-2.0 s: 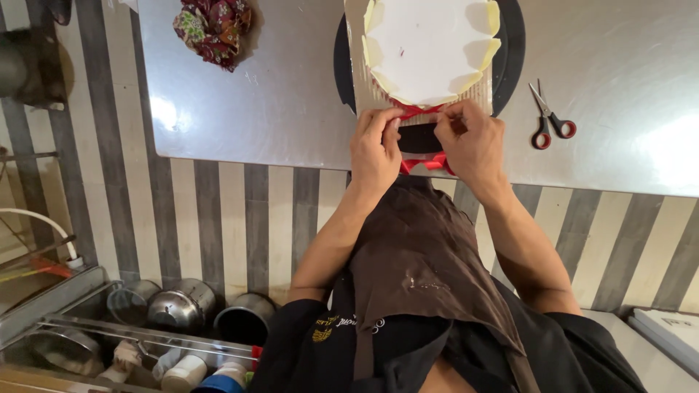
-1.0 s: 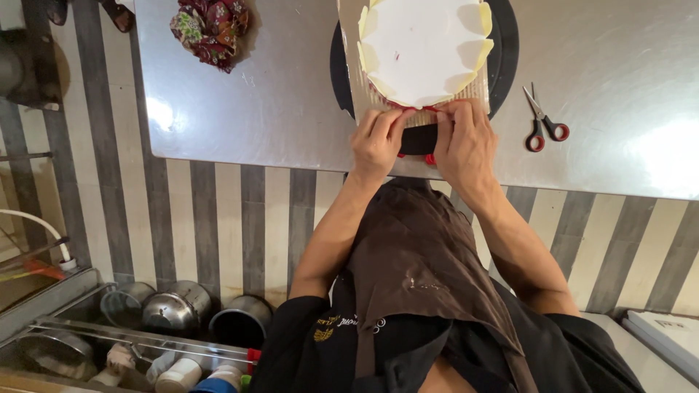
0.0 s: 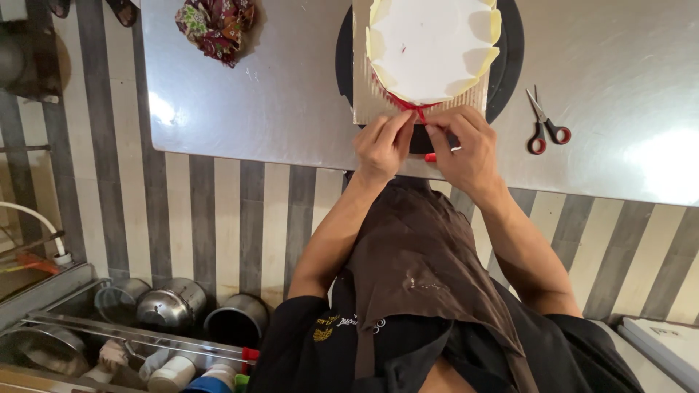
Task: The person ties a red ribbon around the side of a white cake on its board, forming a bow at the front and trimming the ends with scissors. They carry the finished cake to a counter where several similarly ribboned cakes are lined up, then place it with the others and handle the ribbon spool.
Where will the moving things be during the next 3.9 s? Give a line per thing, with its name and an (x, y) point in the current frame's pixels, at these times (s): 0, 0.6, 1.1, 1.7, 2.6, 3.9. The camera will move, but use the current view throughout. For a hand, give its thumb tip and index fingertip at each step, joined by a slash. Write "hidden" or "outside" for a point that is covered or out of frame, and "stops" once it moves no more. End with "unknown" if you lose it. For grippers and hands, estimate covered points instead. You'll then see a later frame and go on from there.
red ribbon tied in a bow: (417, 110) (420, 110) (421, 111) (417, 112) (404, 104) (408, 114)
left hand: (412, 115)/(408, 110) (406, 122)/(408, 110) (414, 123)/(421, 112) (409, 132)/(417, 117) (390, 107)/(392, 99) (402, 127)/(408, 110)
right hand: (430, 126)/(430, 119) (434, 128)/(433, 119) (427, 125)/(431, 113) (429, 120)/(424, 111) (432, 130)/(414, 118) (426, 119)/(415, 114)

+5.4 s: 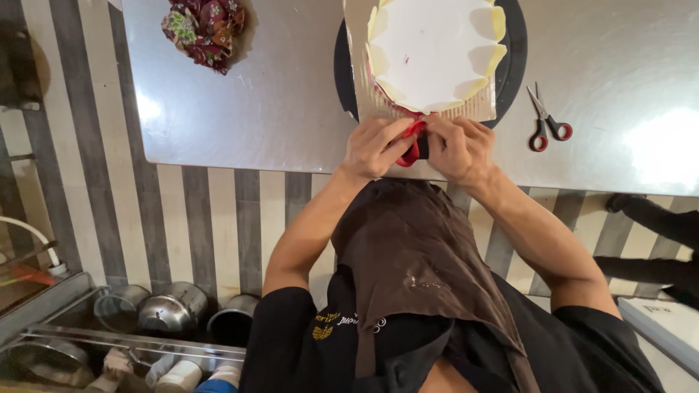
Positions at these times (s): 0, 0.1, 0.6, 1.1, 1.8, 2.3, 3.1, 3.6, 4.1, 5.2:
scissors with red and black handles: (545, 120) (545, 120) (545, 120) (545, 120) (545, 120) (545, 120) (552, 126) (516, 185) (422, 176) (425, 185)
red ribbon tied in a bow: (416, 124) (420, 119) (421, 119) (426, 120) (425, 124) (422, 121) (422, 120) (413, 119) (411, 117) (401, 113)
left hand: (409, 137)/(411, 131) (412, 135)/(416, 130) (411, 124)/(413, 119) (414, 124)/(422, 116) (409, 121)/(415, 119) (404, 143)/(374, 124) (418, 136)/(404, 136) (398, 133)/(400, 147) (394, 135)/(398, 151) (356, 117)/(351, 111)
right hand: (437, 121)/(437, 121) (437, 123)/(434, 121) (438, 121)/(437, 123) (436, 116)/(455, 133) (443, 119)/(453, 127) (498, 133)/(517, 129) (556, 151)/(561, 148) (517, 210)/(501, 202) (438, 187)/(421, 199) (442, 202)/(435, 213)

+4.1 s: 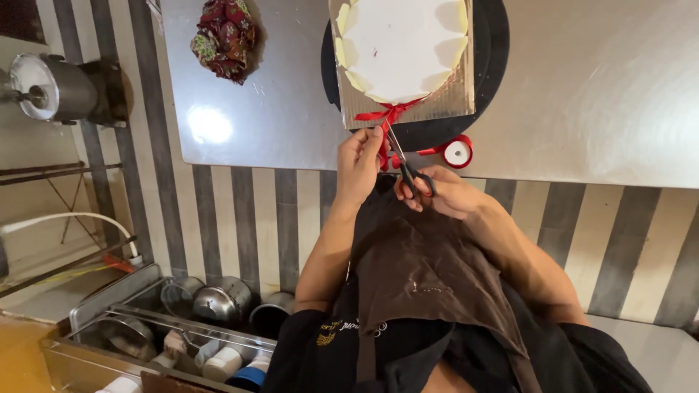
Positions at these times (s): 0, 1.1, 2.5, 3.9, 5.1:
scissors with red and black handles: (406, 170) (408, 179) (401, 164) (388, 176) (547, 100)
small red ribbon scrap: hidden hidden hidden (344, 124) (285, 106)
left hand: (377, 131)/(384, 146) (335, 115)/(334, 110) (367, 138)/(367, 129) (339, 137)/(339, 127) (336, 100)/(322, 82)
right hand: (419, 180)/(408, 193) (421, 194)/(420, 207) (406, 181)/(407, 191) (396, 188)/(397, 199) (441, 137)/(467, 104)

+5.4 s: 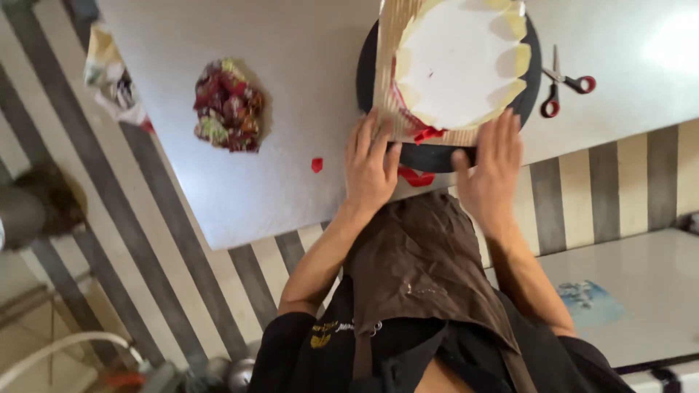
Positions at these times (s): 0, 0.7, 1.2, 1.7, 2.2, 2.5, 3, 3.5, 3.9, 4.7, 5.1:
white cake with yellow petals on a board: (457, 66) (449, 72) (448, 65) (432, 80) (387, 148) (394, 178) (575, 309) outside outside outside outside
red ribbon tied in a bow: (427, 134) (427, 134) (427, 134) (404, 156) (342, 208) (343, 230) (515, 304) (547, 372) outside outside outside
left hand: (395, 145)/(383, 118) (386, 129)/(369, 107) (392, 136)/(368, 105) (367, 147)/(359, 114) (318, 181)/(329, 135) (326, 187)/(341, 153) (544, 294)/(565, 279) (568, 357)/(567, 353) outside outside (538, 231)/(542, 224)
right hand: (459, 153)/(489, 120) (457, 139)/(513, 118) (484, 130)/(508, 119) (475, 148)/(479, 133) (423, 211)/(430, 171) (430, 250)/(433, 212) (529, 332)/(540, 318) (517, 390)/(520, 387) outside outside (564, 381)/outside

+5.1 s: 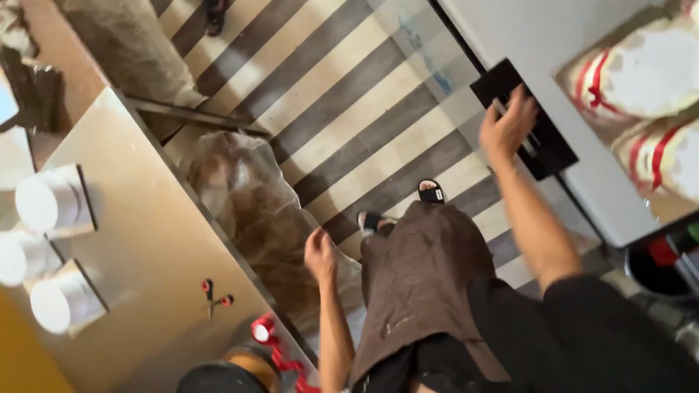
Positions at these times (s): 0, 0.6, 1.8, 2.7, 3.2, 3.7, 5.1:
left hand: (327, 235)/(322, 230) (336, 280)/(332, 273) (393, 219)/(389, 211) (325, 293)/(319, 289) outside outside outside
right hand: (487, 108)/(512, 92) (526, 72)/(560, 57) (587, 161)/(598, 142) (287, 199)/(293, 194) outside outside (192, 391)/(189, 382)

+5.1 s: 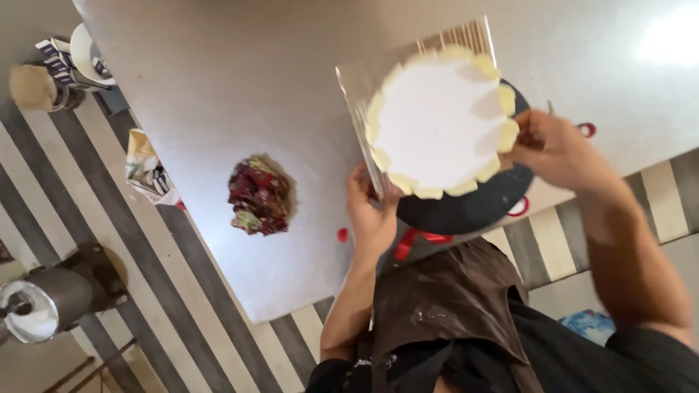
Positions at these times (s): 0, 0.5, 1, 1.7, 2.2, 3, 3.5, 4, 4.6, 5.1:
white cake with yellow petals on a board: (439, 122) (455, 160) stops
red ribbon spool: (517, 205) (517, 205) (522, 198) (548, 194) (582, 199) (562, 81) (532, 178) (515, 192) (519, 194) (500, 222)
left hand: (393, 185)/(365, 166) (422, 227)/(392, 222) (495, 205)/(494, 185) (525, 231)/(527, 224) (456, 271)/(453, 275) (354, 147)/(353, 141) (402, 212)/(402, 206) (425, 218)/(425, 216) (448, 240)/(443, 240) (472, 221)/(465, 225)
right hand: (501, 153)/(504, 140) (540, 177)/(544, 167) (532, 212)/(528, 186) (549, 197)/(547, 194) (575, 200)/(568, 173) (556, 77)/(542, 78) (531, 173)/(527, 167) (510, 190)/(511, 186) (512, 195)/(513, 191) (495, 222)/(496, 216)

